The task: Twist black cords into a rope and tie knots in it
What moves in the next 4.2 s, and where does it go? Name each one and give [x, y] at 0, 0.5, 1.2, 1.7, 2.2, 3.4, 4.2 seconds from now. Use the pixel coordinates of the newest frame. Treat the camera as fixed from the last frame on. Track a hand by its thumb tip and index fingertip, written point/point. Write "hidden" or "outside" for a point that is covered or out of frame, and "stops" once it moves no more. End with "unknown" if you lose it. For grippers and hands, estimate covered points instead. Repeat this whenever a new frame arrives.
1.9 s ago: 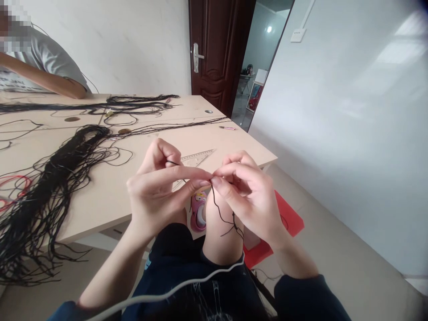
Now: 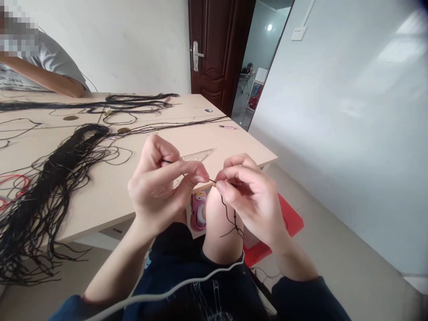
left hand: [201, 165]/[211, 175] [205, 169]/[214, 176] [201, 181]/[203, 180] [205, 189]/[208, 193] [204, 192]/[208, 196] [207, 190]/[210, 189] [203, 179]/[208, 190]
right hand: [217, 186]/[215, 190] [217, 184]/[211, 184] [216, 186]/[212, 194] [217, 185]/[212, 190] [217, 191]/[213, 193] [213, 195]/[209, 192] [216, 189]/[213, 197]

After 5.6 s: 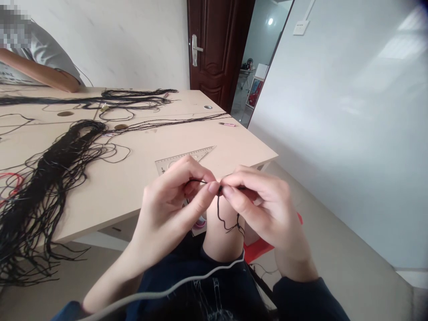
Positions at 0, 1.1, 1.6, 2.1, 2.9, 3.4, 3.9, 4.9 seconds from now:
left hand: [217, 186]/[215, 194] [216, 187]/[219, 193] [214, 184]/[216, 193] [220, 192]/[226, 191] [219, 203]/[221, 204] [216, 205]/[216, 209] [218, 186]/[218, 190] [217, 186]/[220, 192]
right hand: [224, 192]/[218, 201] [220, 194]/[216, 198] [219, 195]/[217, 203] [225, 182]/[219, 187] [225, 183]/[219, 189] [227, 189]/[219, 191] [227, 186]/[221, 188] [223, 192]/[219, 190]

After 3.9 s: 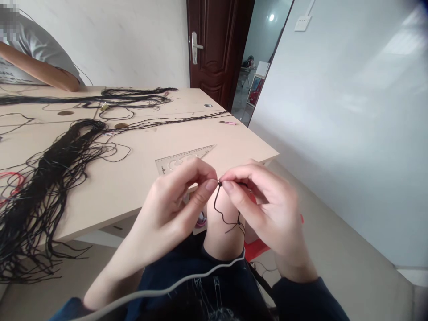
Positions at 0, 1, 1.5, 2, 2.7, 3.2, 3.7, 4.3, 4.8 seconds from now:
black knotted cord: [220, 185] [220, 187] [214, 184] [209, 182] [210, 177] [218, 178] [182, 223] [175, 175] [186, 180]
left hand: [217, 185]/[217, 189] [217, 185]/[219, 192] [207, 177]/[207, 187] [197, 176]/[198, 186] [207, 185]/[207, 181] [211, 191]/[218, 185] [98, 164]/[107, 161] [157, 192]/[159, 193] [149, 191]/[154, 187]
right hand: [226, 185]/[220, 187] [222, 191]/[218, 189] [216, 183]/[212, 192] [208, 180]/[205, 190] [211, 169]/[205, 177] [219, 170]/[212, 176] [126, 118]/[128, 143] [174, 167]/[172, 176] [186, 176]/[182, 183]

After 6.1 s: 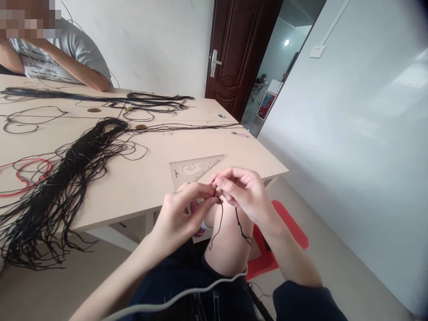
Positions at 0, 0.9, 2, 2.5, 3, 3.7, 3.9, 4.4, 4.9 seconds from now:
black knotted cord: [217, 193] [219, 194] [209, 201] [208, 199] [212, 195] [226, 192] [229, 193] [232, 203] [238, 207]
left hand: [212, 198]/[215, 197] [212, 219]/[215, 230] [207, 191]/[207, 200] [209, 192]/[208, 199] [208, 187]/[207, 194] [205, 215]/[199, 213] [213, 237]/[207, 226] [202, 227]/[208, 220] [224, 184]/[219, 204]
right hand: [218, 180]/[213, 187] [216, 182]/[215, 191] [206, 201]/[202, 202] [206, 202]/[204, 205] [211, 203]/[211, 205] [225, 192]/[228, 199] [229, 193]/[232, 201] [233, 203]/[236, 212] [241, 207]/[240, 219]

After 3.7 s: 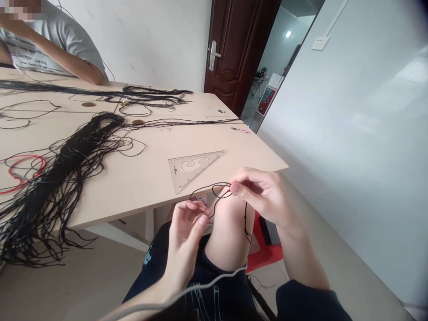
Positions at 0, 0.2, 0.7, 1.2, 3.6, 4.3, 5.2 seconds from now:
black knotted cord: [227, 189] [230, 190] [234, 201] [240, 204] [227, 188] [219, 188] [217, 182]
left hand: [205, 212]/[199, 210] [213, 234]/[207, 223] [203, 226]/[209, 218] [225, 181]/[219, 201] unknown
right hand: [227, 189]/[230, 196] [230, 190]/[233, 198] [235, 200]/[238, 210] [244, 205]/[243, 217] [228, 184]/[226, 191] [223, 187]/[219, 191] [219, 176]/[216, 184]

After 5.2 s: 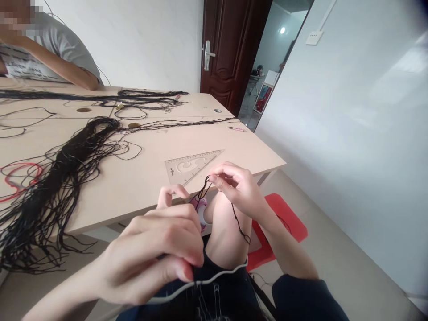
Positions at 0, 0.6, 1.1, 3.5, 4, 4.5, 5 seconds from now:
black knotted cord: [208, 182] [205, 189] [215, 188] [215, 194] [214, 186] [215, 194] [209, 197]
left hand: [195, 251]/[204, 269] [209, 197]/[212, 204] [186, 194]/[195, 180] unknown
right hand: [211, 176]/[209, 183] [202, 183]/[200, 188] [215, 181]/[214, 187] [213, 185]/[210, 191] [212, 182]/[212, 185] [215, 190]/[214, 195] [208, 200]/[206, 205]

